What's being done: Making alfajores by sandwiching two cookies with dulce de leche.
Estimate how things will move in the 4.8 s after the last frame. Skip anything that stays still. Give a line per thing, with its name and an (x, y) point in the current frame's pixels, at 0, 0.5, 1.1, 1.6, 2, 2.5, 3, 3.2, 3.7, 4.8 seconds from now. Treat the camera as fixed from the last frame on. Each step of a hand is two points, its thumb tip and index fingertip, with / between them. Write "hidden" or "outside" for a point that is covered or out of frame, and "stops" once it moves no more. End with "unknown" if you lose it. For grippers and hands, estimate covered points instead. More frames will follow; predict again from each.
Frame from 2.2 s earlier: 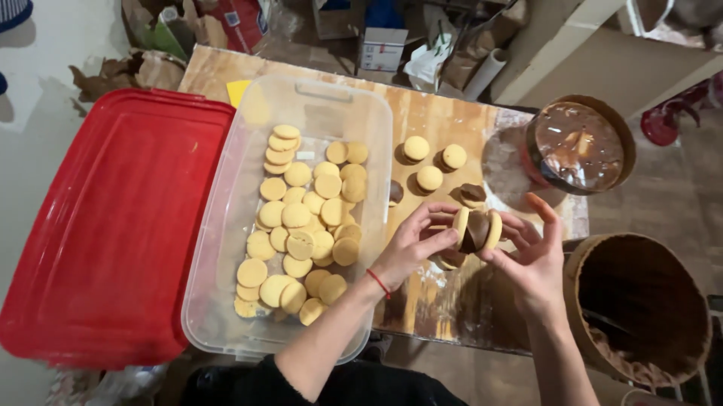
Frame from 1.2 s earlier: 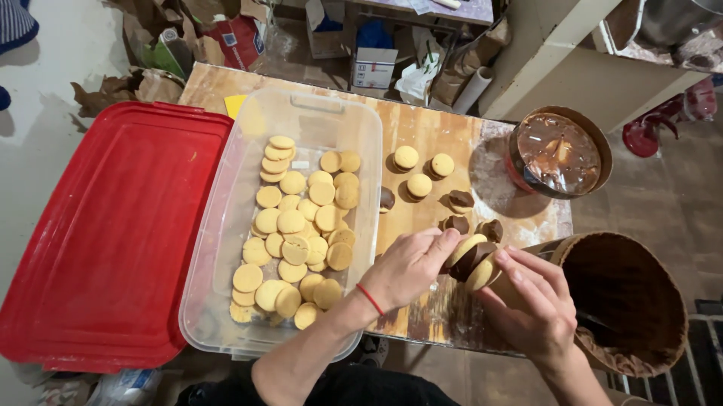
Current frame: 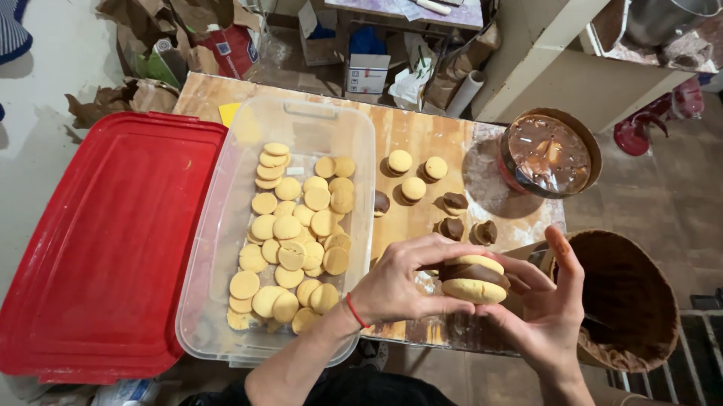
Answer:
filled alfajor sandwich cookie: (473, 279) (469, 274) (470, 312) (456, 275) (473, 311) (466, 272) (481, 297) (474, 274) (485, 301) (399, 239)
left hand: (471, 313)/(485, 251) (463, 304)/(475, 249) (453, 319)/(485, 293) (437, 267)/(466, 264) (454, 299)/(486, 283) (443, 261)/(479, 265) (475, 291)/(510, 282) (456, 266)/(485, 262) (483, 291)/(511, 287) (408, 247)/(402, 228)
right hand: (483, 310)/(551, 231) (479, 298)/(556, 225) (570, 312)/(453, 269) (559, 358)/(479, 279) (581, 346)/(487, 270) (553, 374)/(491, 292) (605, 356)/(506, 273) (588, 372)/(502, 290) (624, 372)/(517, 278) (594, 393)/(616, 342)

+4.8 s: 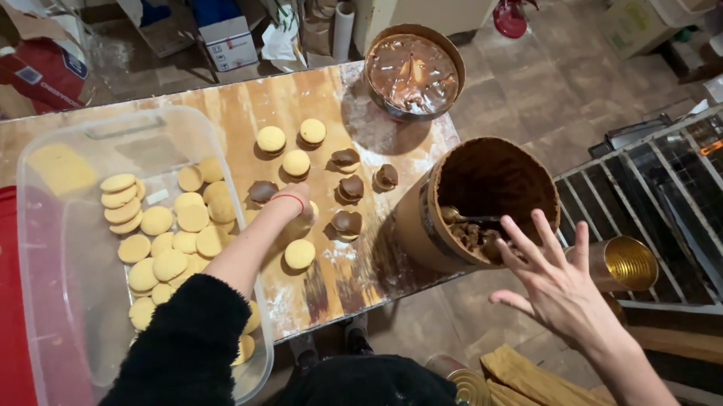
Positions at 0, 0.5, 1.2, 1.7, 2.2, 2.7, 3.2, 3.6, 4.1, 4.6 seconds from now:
filled alfajor sandwich cookie: (307, 214) (299, 218) (305, 214) (274, 208) stops
plain round cookie: hidden hidden hidden hidden hidden hidden (252, 215) (313, 204) (334, 213) (348, 218)
left hand: (313, 222)/(302, 204) (306, 223)/(296, 205) (308, 202)/(307, 186) (173, 187)/(156, 169) (188, 203)/(181, 192) (216, 218)/(203, 193) (261, 236)/(225, 194) (306, 236)/(273, 189) (316, 253)/(306, 238) (333, 227)/(342, 225)
right hand: (492, 300)/(501, 243) (502, 323)/(513, 273) (477, 299)/(468, 241) (434, 317)/(421, 263) (300, 262)/(281, 206) (292, 241)/(270, 193) (259, 236)/(262, 174) (309, 222)/(318, 160) (326, 241)/(298, 199) (336, 236)/(336, 190)

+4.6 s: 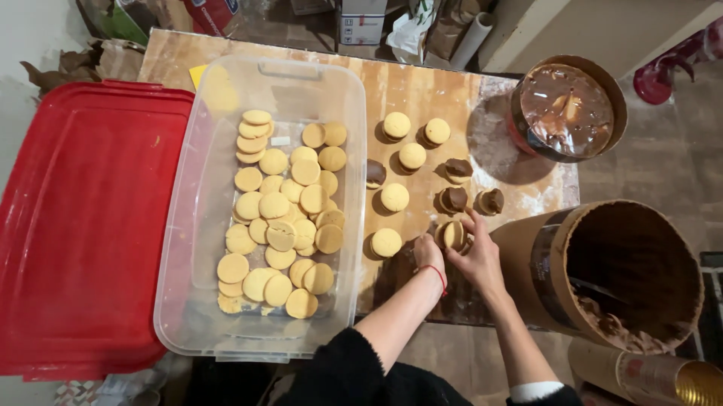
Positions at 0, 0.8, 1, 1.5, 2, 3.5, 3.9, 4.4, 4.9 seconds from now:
cookie topped with dulce de leche: (444, 236) (473, 233) (471, 232) (489, 249) (494, 256) (498, 292) (502, 274) (515, 297) (503, 265)
plain round cookie: (454, 235) (503, 243) (498, 247) (500, 283) (505, 288) (490, 305) (486, 281) (503, 304) (488, 270)
left hand: (427, 234)/(435, 236) (468, 233)/(462, 230) (465, 234)/(463, 229) (500, 301)/(494, 233) (510, 319)/(520, 248) (479, 288)/(509, 284) (478, 270)/(510, 271) (491, 291)/(523, 289) (465, 251)/(497, 250)
right hand: (446, 249)/(466, 206) (491, 274)/(543, 208) (487, 278)/(541, 215) (511, 309)/(581, 216) (516, 305)/(581, 227) (608, 365)/(521, 269) outside/(525, 307) (656, 385)/(536, 270) (576, 328)/(556, 240)

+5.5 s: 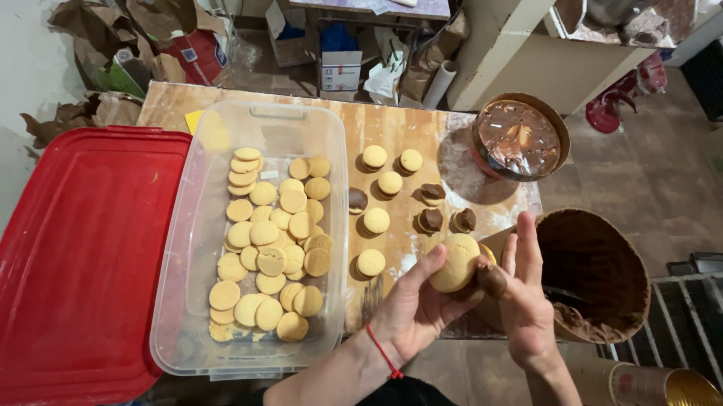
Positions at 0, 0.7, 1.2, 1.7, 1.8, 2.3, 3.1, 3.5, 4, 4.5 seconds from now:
cookie topped with dulce de leche: (472, 266) (476, 267) (482, 284) (490, 298) (490, 299) (481, 265) (443, 255) (459, 264) (448, 252) (442, 267)
plain round cookie: (454, 263) (461, 266) (468, 281) (477, 302) (478, 301) (462, 266) (439, 250) (457, 260) (451, 250) (445, 264)
left hand: (439, 250)/(466, 252) (446, 253)/(475, 254) (459, 279)/(488, 262) (465, 291)/(493, 262) (471, 301)/(498, 268) (447, 249)/(482, 243) (439, 242)/(447, 232) (463, 252)/(467, 240) (457, 241)/(461, 233) (458, 263)/(452, 248)
right hand: (535, 320)/(483, 263) (568, 333)/(493, 264) (578, 328)/(494, 244) (580, 335)/(497, 256) (592, 330)/(495, 253) (577, 345)/(495, 267) (619, 367)/(639, 307) (606, 368)/(614, 304) (603, 392)/(623, 332) (660, 383)/(644, 332)

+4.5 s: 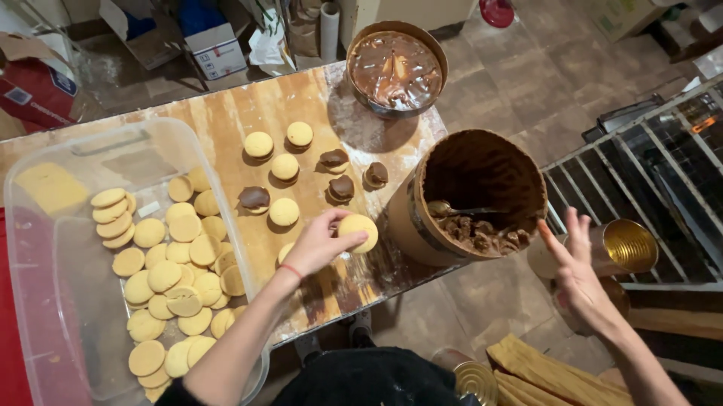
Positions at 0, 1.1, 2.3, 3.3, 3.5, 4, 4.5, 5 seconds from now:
cookie topped with dulce de leche: (341, 188) (341, 188) (341, 188) hidden hidden (332, 190) (331, 193) (316, 211)
plain round cookie: hidden hidden (75, 319) (294, 192) (303, 189) (305, 191) (299, 203) (265, 257)
left hand: (363, 231)/(358, 215) (305, 281)/(295, 252) (75, 350)/(97, 325) (198, 295)/(202, 278) (193, 295)/(197, 277) (277, 202)/(285, 203) (252, 199)/(281, 191) (267, 276)/(250, 218)
right hand: (561, 275)/(544, 229) (284, 281)/(268, 240) (82, 351)/(50, 256) (300, 201)/(284, 152) (308, 198)/(295, 153) (307, 203)/(324, 155) (292, 230)/(317, 156) (290, 270)/(297, 187)

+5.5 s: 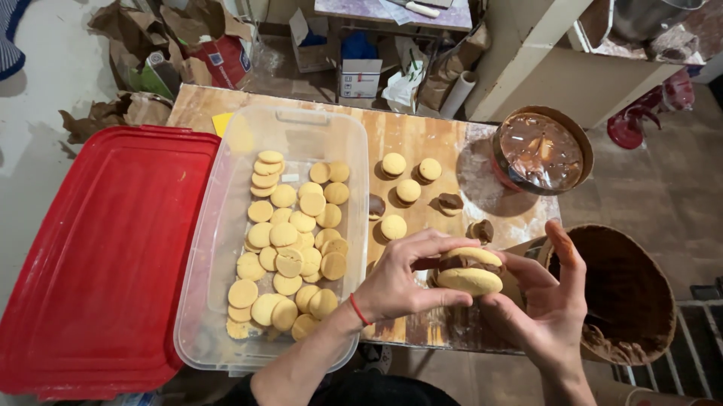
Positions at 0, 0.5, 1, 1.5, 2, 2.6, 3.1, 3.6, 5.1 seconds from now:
cookie topped with dulce de leche: (469, 262) (480, 291) (480, 295) (475, 269) (473, 264) (480, 275) (499, 300) (488, 292) (486, 259)
plain round cookie: (470, 282) (475, 315) (466, 293) (460, 268) (456, 261) (464, 272) (480, 294) (469, 286) (466, 256)
left hand: (466, 303)/(475, 243) (461, 331)/(493, 277) (448, 286)/(479, 280) (442, 254)/(477, 257) (444, 252)/(477, 257) (455, 260)/(487, 261) (471, 285)/(501, 268) (461, 274)/(492, 264) (468, 248)/(467, 240)
right hand: (488, 299)/(551, 226) (561, 307)/(474, 248) (578, 317)/(468, 259) (536, 346)/(490, 266) (569, 347)/(487, 267) (590, 327)/(491, 251) (601, 328)/(496, 249) (579, 348)/(500, 266) outside/(617, 378)

